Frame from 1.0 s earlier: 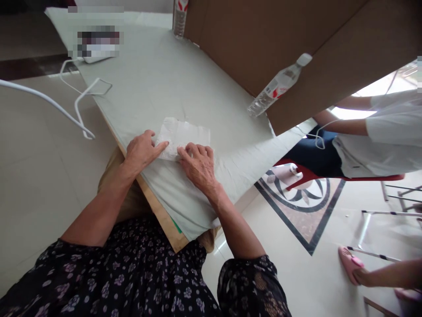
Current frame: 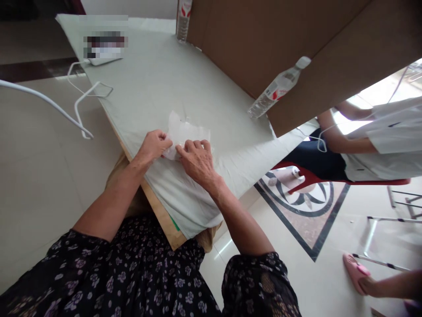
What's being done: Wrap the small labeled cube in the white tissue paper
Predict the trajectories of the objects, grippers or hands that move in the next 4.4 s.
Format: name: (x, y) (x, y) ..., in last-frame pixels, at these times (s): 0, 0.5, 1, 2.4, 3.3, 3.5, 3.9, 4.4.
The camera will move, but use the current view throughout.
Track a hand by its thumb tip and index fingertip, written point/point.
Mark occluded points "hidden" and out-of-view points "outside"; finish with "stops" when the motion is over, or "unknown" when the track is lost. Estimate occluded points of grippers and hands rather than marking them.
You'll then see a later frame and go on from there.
white tissue paper: (187, 136) (193, 139) (195, 143) (190, 142) (189, 141) (186, 149) (184, 160) (183, 155)
left hand: (170, 143)/(169, 141) (180, 149)/(183, 149) (184, 152)/(186, 153) (186, 154)/(187, 146) (186, 154)/(183, 137) (186, 155)/(183, 135) (177, 162)/(185, 147) (182, 150)/(174, 160)
right hand: (184, 153)/(178, 150) (193, 158)/(191, 153) (200, 153)/(211, 146) (198, 139)/(203, 135) (189, 129)/(189, 133) (188, 148)/(183, 148) (187, 162)/(180, 151) (186, 147)/(185, 152)

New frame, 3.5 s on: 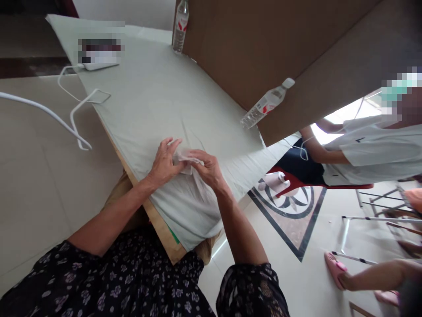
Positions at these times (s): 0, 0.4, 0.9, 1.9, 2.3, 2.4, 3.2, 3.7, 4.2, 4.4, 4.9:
white tissue paper: (184, 158) (181, 168) (181, 164) (179, 160) (178, 161) (180, 160) (179, 161) (179, 161) (179, 159) (178, 160) (182, 156)
left hand: (183, 163)/(181, 144) (175, 171)/(183, 156) (180, 160)/(172, 169) (177, 155)/(174, 141) (175, 154)/(175, 144) (174, 154)/(175, 145) (169, 150)/(169, 140) (167, 150)/(168, 139) (172, 154)/(172, 142) (173, 155)/(173, 143) (182, 163)/(175, 141)
right hand: (187, 158)/(182, 157) (185, 170)/(177, 160) (185, 157)/(183, 161) (184, 151)/(181, 149) (181, 167)/(173, 165) (191, 168)/(185, 163) (202, 142)/(198, 141) (201, 144)/(197, 143) (184, 157)/(184, 152) (182, 155)/(181, 150) (182, 142)/(182, 145)

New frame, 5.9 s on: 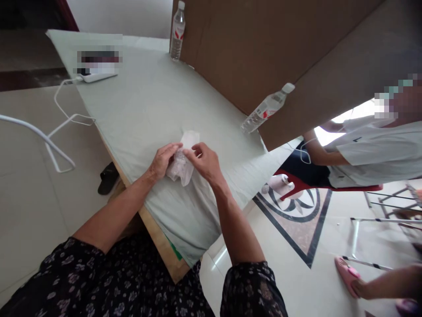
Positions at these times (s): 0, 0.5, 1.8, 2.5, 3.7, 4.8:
small cube with red label: (179, 165) (182, 165) (184, 161) (189, 165) (232, 171) (232, 171)
white tissue paper: (184, 158) (190, 153) (191, 152) (196, 155) (184, 160) (184, 163)
left hand: (178, 147)/(182, 147) (180, 159)/(173, 153) (170, 157)/(173, 138) (191, 171)/(191, 170) (178, 173)/(174, 162) (177, 178)/(173, 155)
right hand: (185, 148)/(192, 151) (200, 151)/(198, 155) (197, 161)/(198, 151) (182, 190)/(177, 191) (191, 171)/(195, 156) (195, 168)/(196, 157)

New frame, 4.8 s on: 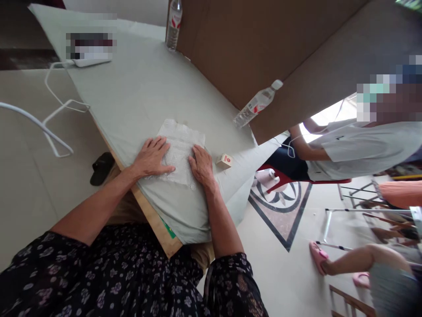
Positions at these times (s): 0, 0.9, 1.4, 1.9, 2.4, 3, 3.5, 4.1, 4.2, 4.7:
small cube with red label: (225, 162) (225, 162) (225, 162) (225, 162) (183, 149) (179, 152) (181, 153) (183, 152) (183, 152) (179, 163)
white tissue paper: (179, 152) (180, 152) (180, 152) (180, 152) (180, 152) (180, 152) (180, 152) (184, 140) (183, 140) (181, 148)
left hand: (172, 167)/(169, 145) (171, 167)/(166, 144) (175, 157)/(172, 139) (182, 171)/(182, 150) (170, 168)/(169, 143) (164, 171)/(164, 146) (165, 167)/(166, 169) (178, 151)/(175, 147) (179, 150)/(175, 150) (176, 158)/(172, 159)
right hand: (190, 157)/(191, 148) (194, 155)/(195, 147) (195, 154)/(196, 147) (222, 163)/(230, 152) (181, 155)/(186, 145) (177, 158)/(180, 148) (180, 173)/(186, 156) (189, 151)/(190, 155) (188, 152)/(189, 156) (186, 159)/(186, 164)

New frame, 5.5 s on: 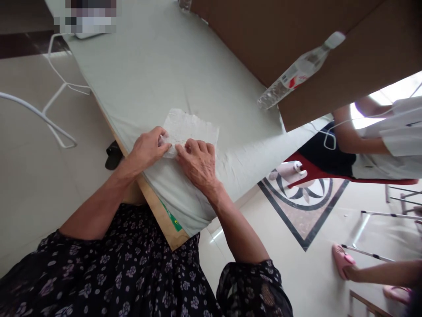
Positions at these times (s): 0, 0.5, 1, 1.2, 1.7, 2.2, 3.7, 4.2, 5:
small cube with red label: hidden hidden hidden hidden (191, 152) (197, 158) hidden hidden hidden
white tissue paper: (190, 133) (188, 132) (199, 133) (200, 133) (201, 142) (201, 141) (198, 140) (197, 139) (200, 136)
left hand: (168, 145)/(166, 138) (168, 144)/(163, 142) (179, 142)/(176, 144) (184, 143)/(182, 143) (186, 151)/(187, 151) (190, 156)/(192, 157) (189, 159)/(198, 137) (192, 158)/(197, 146) (194, 158)/(202, 154)
right hand: (179, 154)/(177, 149) (178, 154)/(177, 151) (179, 154)/(179, 150) (181, 157)/(180, 150) (213, 161)/(214, 155) (203, 156)/(219, 142) (199, 160)/(197, 140) (204, 163)/(204, 142) (202, 134)/(203, 136)

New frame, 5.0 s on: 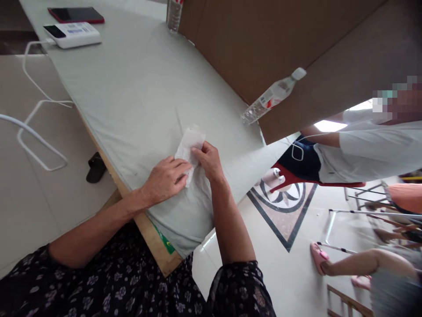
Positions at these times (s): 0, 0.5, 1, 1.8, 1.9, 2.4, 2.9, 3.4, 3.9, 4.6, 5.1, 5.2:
small cube with red label: hidden hidden (179, 173) (181, 176) (181, 175) (181, 175) (176, 170) (178, 169) (177, 158) (178, 163) stops
white tissue paper: (190, 151) (183, 177) (181, 173) (183, 169) (182, 169) (183, 168) (177, 170) (178, 170) (175, 158) (178, 163) stops
left hand: (184, 174)/(192, 169) (180, 177)/(182, 161) (175, 182)/(182, 163) (185, 173)/(187, 159) (184, 172)/(185, 156) (183, 170)/(185, 152) (178, 158)/(181, 154) (176, 156)/(178, 153) (160, 145)/(159, 136) (172, 172)/(176, 141) stops
right hand: (192, 149)/(193, 151) (187, 179)/(181, 176) (185, 175)/(185, 168) (189, 168)/(187, 164) (189, 168)/(187, 165) (186, 148)/(186, 152) (181, 170)/(177, 168) (173, 179)/(181, 151) (171, 170)/(180, 146) (179, 172)/(187, 150) (186, 165)/(183, 162) (183, 164)/(179, 162)

